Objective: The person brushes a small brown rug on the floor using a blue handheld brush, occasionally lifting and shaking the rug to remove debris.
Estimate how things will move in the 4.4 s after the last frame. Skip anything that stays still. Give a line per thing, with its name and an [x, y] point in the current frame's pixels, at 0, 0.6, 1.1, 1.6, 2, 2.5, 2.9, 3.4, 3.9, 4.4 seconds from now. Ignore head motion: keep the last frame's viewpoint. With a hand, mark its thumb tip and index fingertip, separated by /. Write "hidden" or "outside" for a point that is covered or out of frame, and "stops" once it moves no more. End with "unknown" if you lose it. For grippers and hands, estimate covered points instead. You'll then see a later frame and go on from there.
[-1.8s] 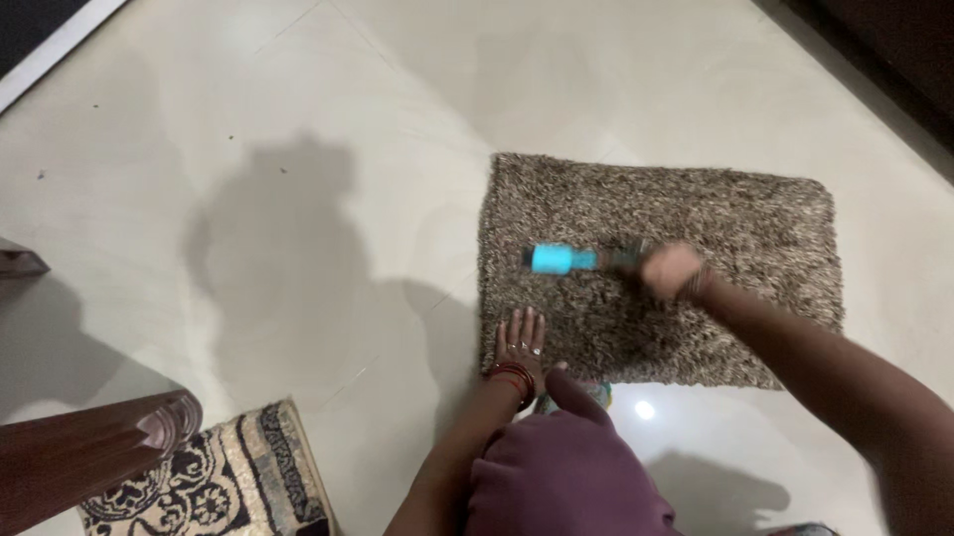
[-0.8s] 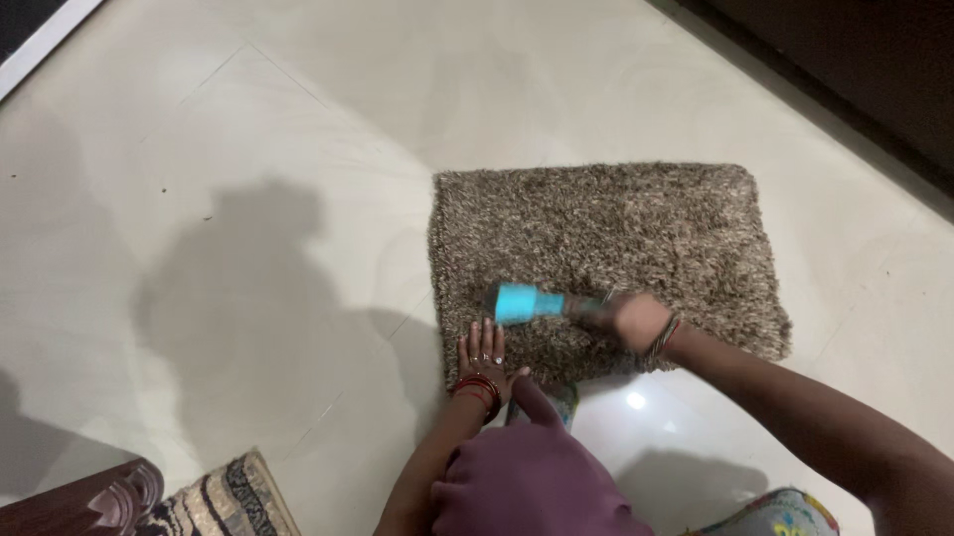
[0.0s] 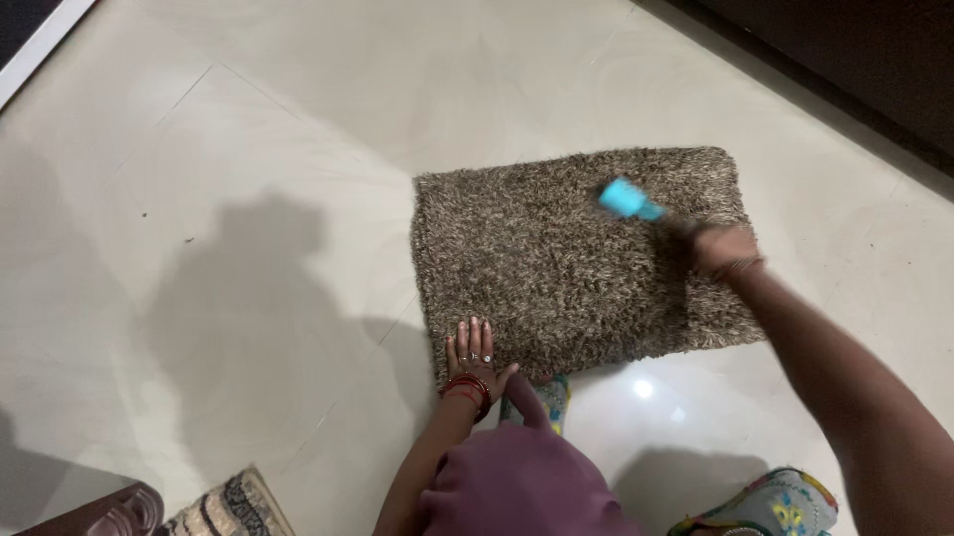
blue handheld brush: [657, 216] [691, 229] [555, 319] [665, 247] [757, 263] [614, 335] [716, 312] [838, 360] [645, 368] [612, 366]
left hand: [516, 365]/[486, 322] [518, 362]/[487, 320] [519, 360]/[488, 317] [520, 360]/[488, 318] [521, 360]/[489, 318] [520, 357]/[489, 313] [515, 349]/[484, 303] [525, 358]/[487, 296] [518, 373]/[490, 283] [520, 368]/[492, 279]
right hand: [702, 255]/[710, 253] [709, 274]/[714, 265] [617, 335]/[614, 332] [680, 297]/[676, 281] [759, 305]/[763, 280] [656, 372]/[651, 368] [722, 362]/[720, 348] [819, 390]/[822, 367] [691, 413]/[673, 395] [653, 406]/[644, 392]

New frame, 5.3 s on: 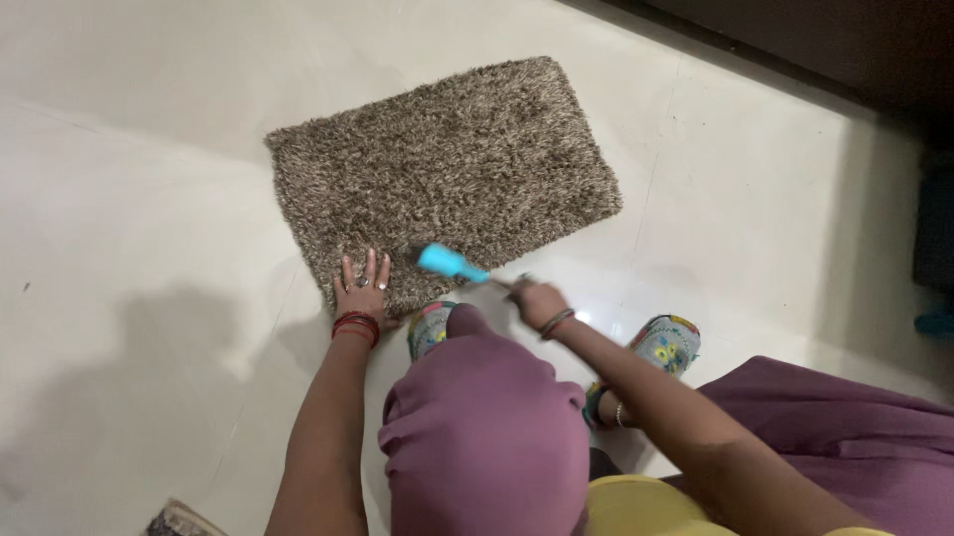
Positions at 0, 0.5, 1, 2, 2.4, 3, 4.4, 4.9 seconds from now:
small brown shaggy rug: [441, 182] [450, 178] [431, 175] [452, 130] [343, 144] [325, 145] [342, 199] [355, 201]
blue handheld brush: [474, 274] [607, 241] [511, 100] outside [427, 215] [379, 220] [445, 226] [386, 131]
left hand: [403, 324]/[385, 254] [392, 265]/[392, 260] [468, 146]/[466, 148] [442, 90]/[388, 106] [347, 2]/[348, 33] [268, 9]/[250, 63] [293, 26]/[260, 97] [354, 44]/[343, 73]
right hand: [530, 283]/[520, 273] [590, 279]/[594, 290] [485, 203]/[523, 145] outside [488, 279]/[465, 249] [447, 279]/[421, 247] [470, 247]/[448, 229] [433, 182]/[427, 171]

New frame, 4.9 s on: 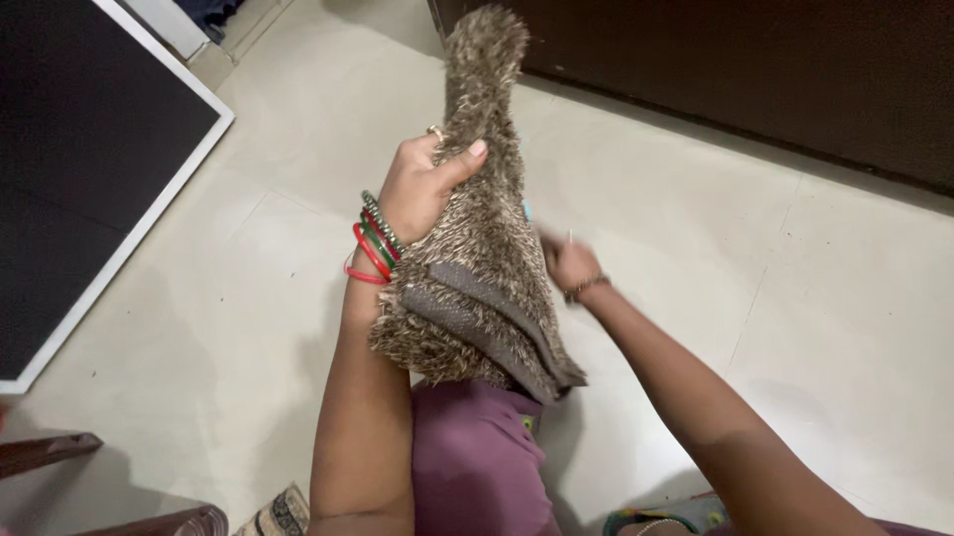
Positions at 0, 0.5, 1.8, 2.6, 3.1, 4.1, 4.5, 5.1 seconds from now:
small brown shaggy rug: [474, 235] [478, 222] [481, 218] [471, 224] [480, 220] [474, 217] [476, 219] [472, 196]
blue handheld brush: [528, 213] [529, 177] [524, 144] [523, 196] [598, 124] [520, 279] [556, 216] [574, 306]
left hand: [481, 145]/[478, 161] [481, 134]/[478, 138] [475, 123]/[470, 139] [473, 132]/[475, 141] [476, 134]/[466, 157] [471, 134]/[476, 122] [467, 125]/[472, 111] [456, 120]/[464, 115]
right hand: [558, 254]/[556, 246] [579, 251]/[570, 219] [549, 233]/[544, 200] [544, 260]/[535, 239] [581, 210]/[590, 175] [542, 313]/[531, 289] [575, 296]/[569, 262] [589, 323]/[584, 305]

